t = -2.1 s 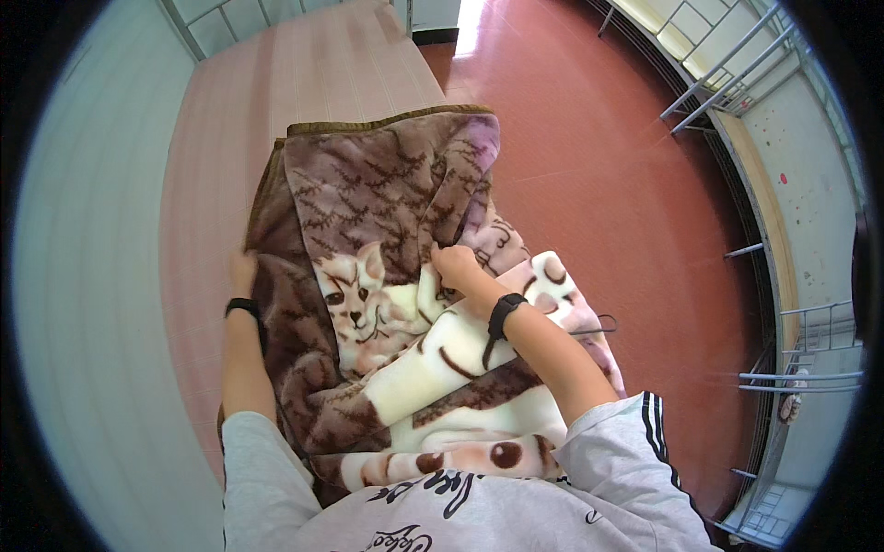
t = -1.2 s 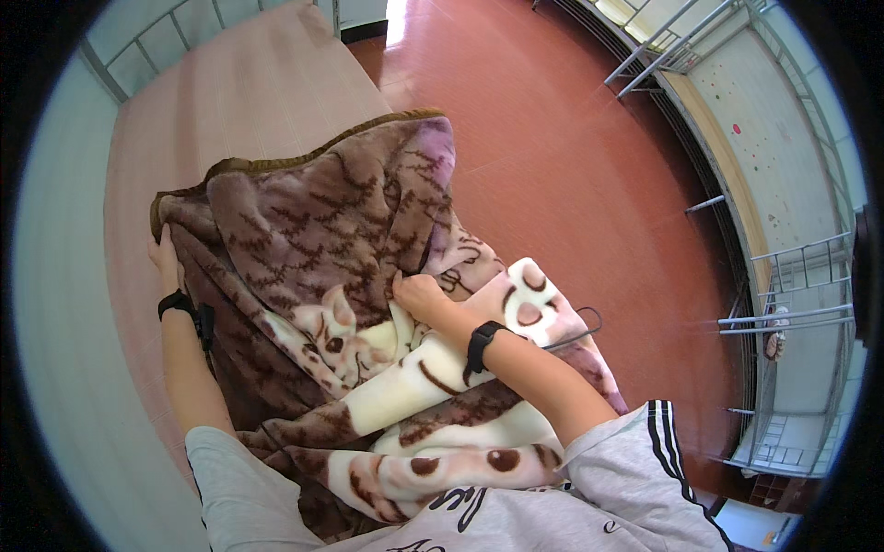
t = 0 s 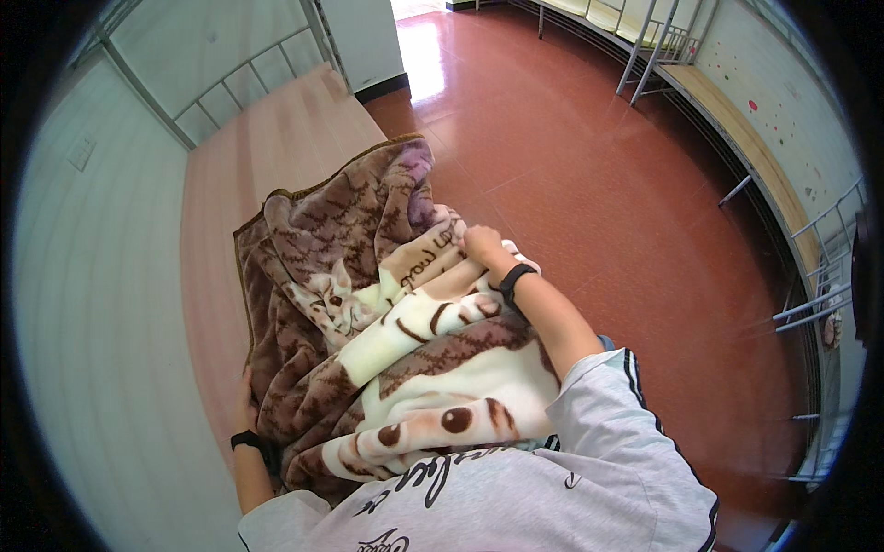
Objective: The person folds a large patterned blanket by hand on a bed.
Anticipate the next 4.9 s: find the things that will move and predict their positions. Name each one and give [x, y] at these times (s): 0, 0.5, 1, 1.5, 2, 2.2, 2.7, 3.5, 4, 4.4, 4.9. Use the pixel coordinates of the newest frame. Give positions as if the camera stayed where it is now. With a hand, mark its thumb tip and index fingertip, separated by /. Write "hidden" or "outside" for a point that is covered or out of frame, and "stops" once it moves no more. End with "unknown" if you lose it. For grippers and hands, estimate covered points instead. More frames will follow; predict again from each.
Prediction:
brown puppy-patterned blanket: [394, 338] [406, 329] [365, 319] [381, 304] [376, 311] [370, 313] [367, 314] [369, 328] [375, 319] [380, 312] [385, 327]
left hand: [250, 374]/[261, 377] [272, 368]/[272, 367] [260, 318]/[250, 328] [267, 273]/[262, 284] [273, 286]/[268, 280] [273, 290]/[267, 279] [252, 275]/[266, 291] [259, 284]/[271, 288] [251, 280]/[267, 283] [245, 281]/[261, 282] [245, 279]/[241, 281]
right hand: [460, 244]/[470, 242] [495, 248]/[499, 244] [400, 202]/[412, 189] [472, 160]/[477, 160] [358, 184]/[360, 167] [328, 196]/[336, 179] [341, 181]/[345, 179] [274, 255]/[269, 250] [262, 270]/[262, 243] [386, 310]/[366, 268] [372, 309]/[364, 264]

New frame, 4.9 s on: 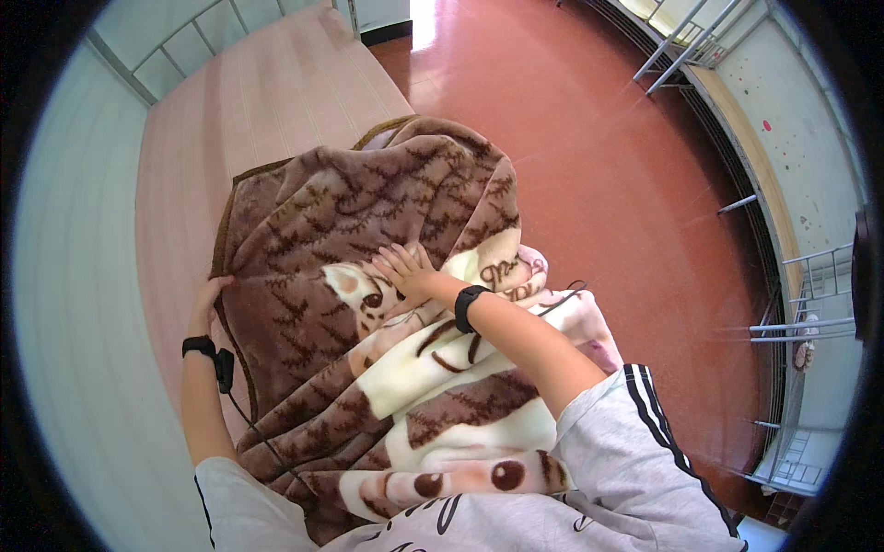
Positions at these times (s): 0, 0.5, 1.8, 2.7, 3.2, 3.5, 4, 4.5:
brown puppy-patterned blanket: [401, 338] [404, 321] [409, 307] [394, 326] [371, 323] [373, 315] [393, 319] [403, 318]
left hand: [225, 275]/[220, 274] [321, 271]/[306, 249] [314, 281]/[304, 256] [312, 279]/[301, 255] [320, 284]/[308, 259] [320, 280]/[308, 256] unknown
right hand: [388, 320]/[376, 261] [378, 292]/[374, 260] [496, 189]/[501, 201] [351, 158]/[355, 140] [305, 167]/[308, 160] [292, 167]/[299, 137] [457, 149]/[460, 172] [531, 176]/[528, 189]

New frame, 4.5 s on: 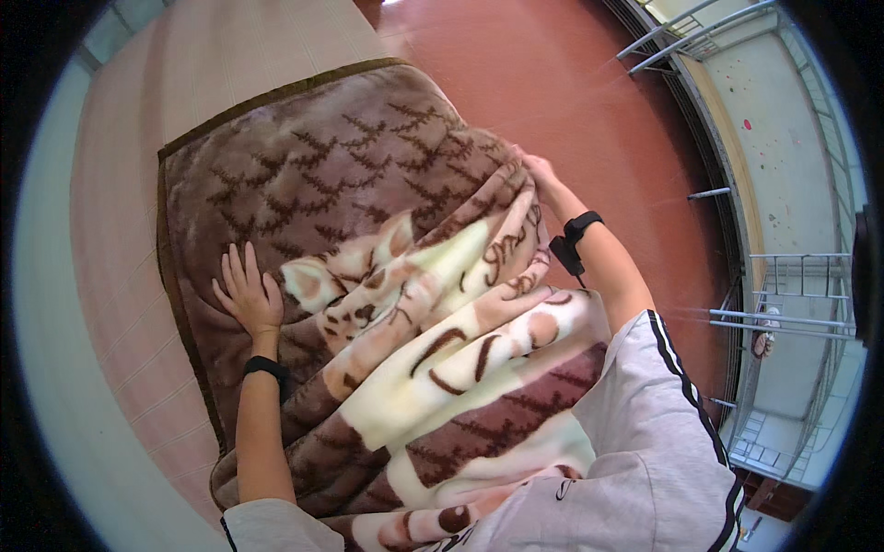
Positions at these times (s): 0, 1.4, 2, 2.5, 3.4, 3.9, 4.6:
brown puppy-patterned blanket: [373, 317] [466, 406] [447, 428] [409, 408] [355, 354] [336, 334] [275, 382]
left hand: [263, 274]/[248, 244] [339, 413]/[340, 379] outside/[302, 548] [299, 525]/[287, 509] [270, 492]/[270, 486] [256, 441]/[268, 433] [242, 469]/[258, 462]
right hand: [518, 147]/[510, 161] [590, 476]/[577, 422] [594, 448]/[581, 434] [552, 340]/[577, 262] [414, 248]/[459, 160] [368, 215]/[369, 160] [275, 308]/[281, 291]

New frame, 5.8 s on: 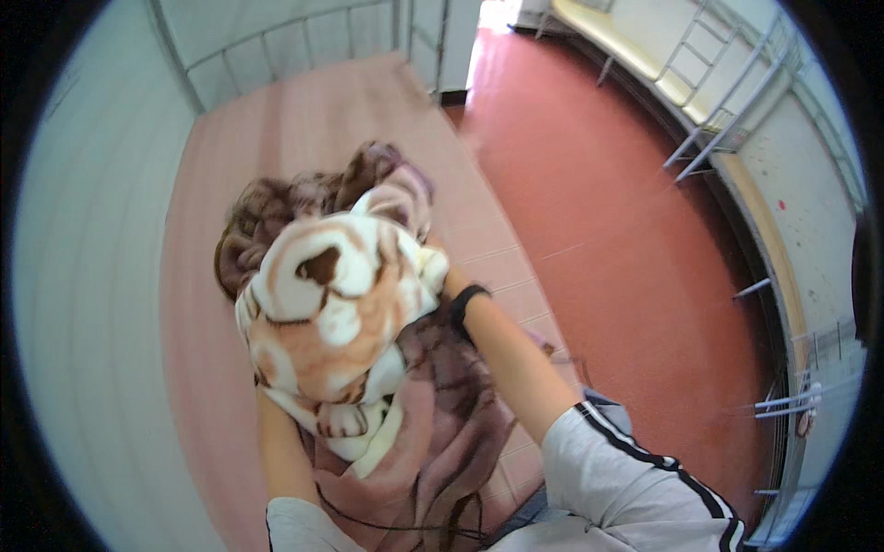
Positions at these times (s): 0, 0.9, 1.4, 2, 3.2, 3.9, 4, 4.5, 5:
brown puppy-patterned blanket: [359, 324] [373, 368] [431, 432] [424, 422] [431, 444] [441, 456] [442, 465] [440, 462] [441, 440]
left hand: [267, 311]/[272, 307] [321, 520]/[301, 514] [367, 541]/[342, 527] outside/[371, 546] outside/[386, 540] outside/[383, 541] outside/[367, 543] outside outside
right hand: [409, 269]/[418, 261] [508, 380]/[508, 372] [648, 352]/[643, 340] [629, 385]/[631, 371] [638, 400]/[633, 378] [637, 400]/[636, 374] [636, 399]/[635, 374] [621, 436]/[615, 422] [617, 455]/[613, 432]

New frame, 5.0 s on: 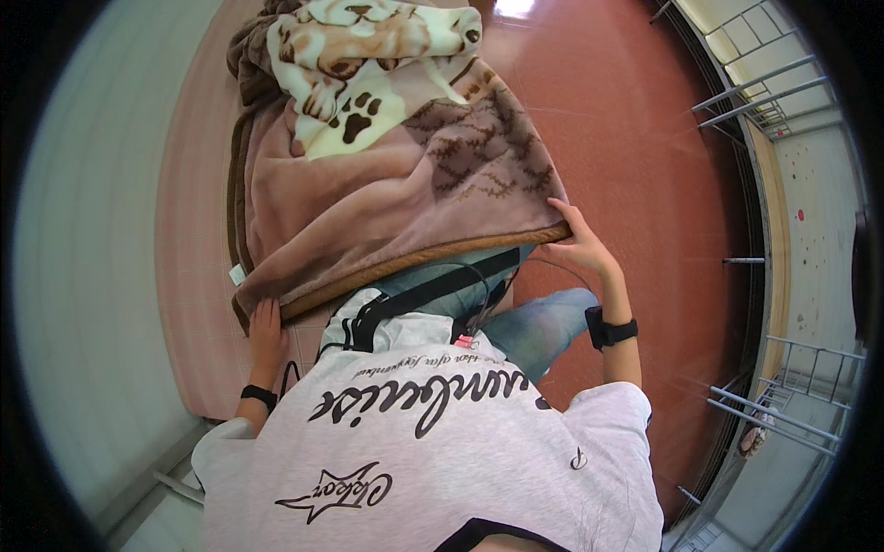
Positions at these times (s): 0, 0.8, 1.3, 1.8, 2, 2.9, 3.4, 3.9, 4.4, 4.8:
brown puppy-patterned blanket: [380, 149] [372, 101] outside [371, 154] [360, 153] [344, 164] [316, 173] [321, 166] [324, 166] [328, 162]
left hand: [280, 329]/[277, 303] [243, 273]/[250, 263] [53, 341]/[56, 329] [106, 341]/[108, 327] [111, 324]/[111, 319] [169, 364]/[168, 360] [207, 248]/[206, 248] [183, 252]/[189, 257] [236, 339]/[240, 342] [195, 270]/[192, 267]
right hand: [552, 238]/[550, 208] [565, 195]/[561, 192] [717, 185]/[696, 159] [671, 283]/[669, 279] [647, 252]/[636, 257] [559, 263]/[550, 249] [490, 191]/[481, 154] [364, 259]/[353, 242] [390, 278]/[377, 265] [412, 226]/[414, 189]

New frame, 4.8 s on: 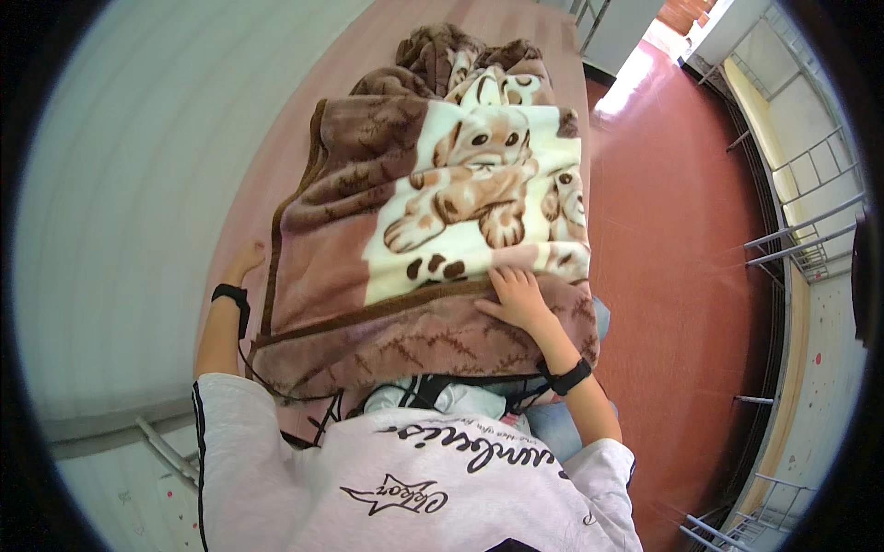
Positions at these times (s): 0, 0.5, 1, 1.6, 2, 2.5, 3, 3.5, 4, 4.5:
brown puppy-patterned blanket: [431, 221] [455, 198] [452, 196] [457, 216] [458, 222] [486, 234] [481, 235] [473, 235] [469, 217] [462, 175]
left hand: [272, 253]/[269, 248] [342, 159]/[336, 163] [309, 165]/[306, 171] [300, 230]/[291, 235] [295, 256]/[290, 249] [402, 314]/[419, 287] [337, 330]/[338, 313] [289, 326]/[277, 310] [303, 309]/[299, 298] [389, 226]/[392, 219]
right hand: [484, 304]/[496, 275] [484, 318]/[499, 293] [475, 311]/[492, 290] [527, 310]/[557, 289] [559, 310]/[565, 286] [571, 337]/[586, 325] [600, 334]/[612, 332] [586, 341]/[596, 331] [562, 307]/[557, 288] [507, 224]/[504, 222]

